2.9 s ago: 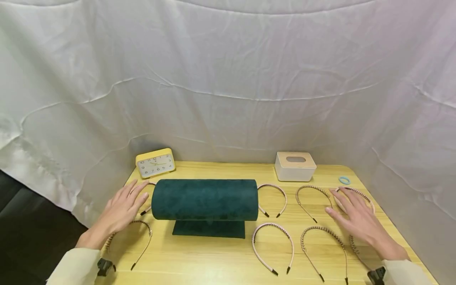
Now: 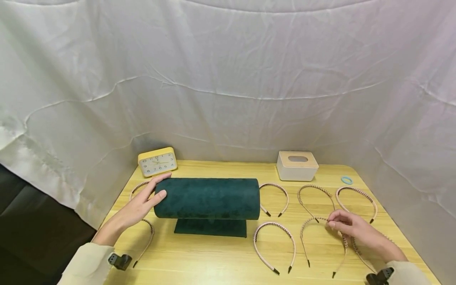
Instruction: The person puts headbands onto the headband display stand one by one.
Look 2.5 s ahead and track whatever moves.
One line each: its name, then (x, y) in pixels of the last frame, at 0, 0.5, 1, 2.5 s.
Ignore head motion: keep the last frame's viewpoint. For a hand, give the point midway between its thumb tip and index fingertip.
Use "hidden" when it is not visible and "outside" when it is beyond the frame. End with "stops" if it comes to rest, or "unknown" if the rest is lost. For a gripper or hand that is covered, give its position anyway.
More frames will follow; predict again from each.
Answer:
pink spiral-wrapped headband: (322, 219) (323, 215) (324, 213) (311, 180)
right hand: (331, 223) (333, 220) (336, 217) (317, 186)

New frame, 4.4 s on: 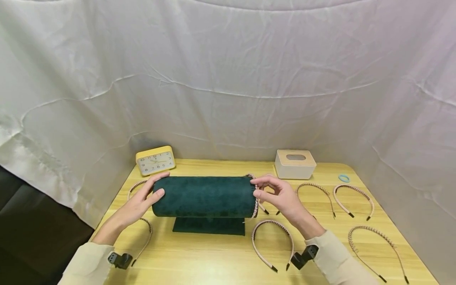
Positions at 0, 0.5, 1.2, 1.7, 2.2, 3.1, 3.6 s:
pink spiral-wrapped headband: (256, 193) (256, 194) (244, 195) (234, 196) (229, 196) (215, 197) (214, 196)
right hand: (255, 187) (255, 185) (244, 183) (233, 183) (227, 183) (213, 184) (216, 177)

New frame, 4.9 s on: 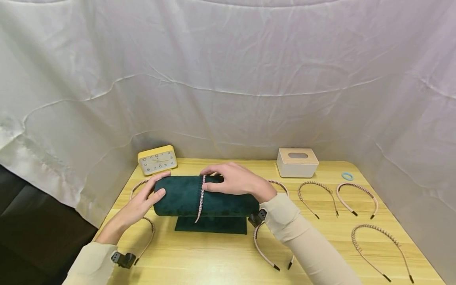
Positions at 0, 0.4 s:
right hand: (203, 181) (215, 174)

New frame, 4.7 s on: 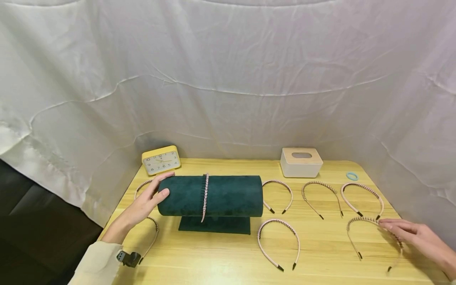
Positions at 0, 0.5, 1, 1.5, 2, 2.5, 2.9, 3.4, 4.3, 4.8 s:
pink spiral-wrapped headband: (373, 221) (372, 220) (372, 221) (374, 221) (374, 223) (375, 224) (376, 222) (374, 215) (357, 196) (337, 183)
right hand: (384, 223) (383, 226) (382, 226) (383, 229) (382, 229) (385, 231) (387, 230) (386, 224) (365, 203) (342, 189)

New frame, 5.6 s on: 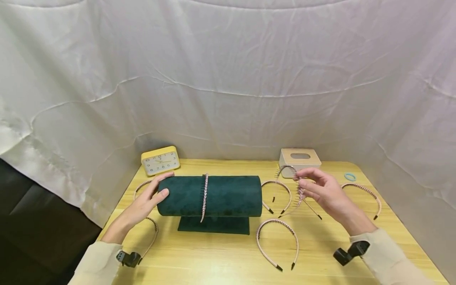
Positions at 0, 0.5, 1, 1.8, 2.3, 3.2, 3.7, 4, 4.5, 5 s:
pink spiral-wrapped headband: (296, 176) (271, 176) (261, 188) (255, 194) (243, 195) (233, 196) (230, 196) (225, 196) (220, 196) (215, 197)
right hand: (300, 179) (272, 179) (259, 184) (256, 184) (244, 183) (233, 180) (229, 181) (226, 182) (220, 180) (214, 180)

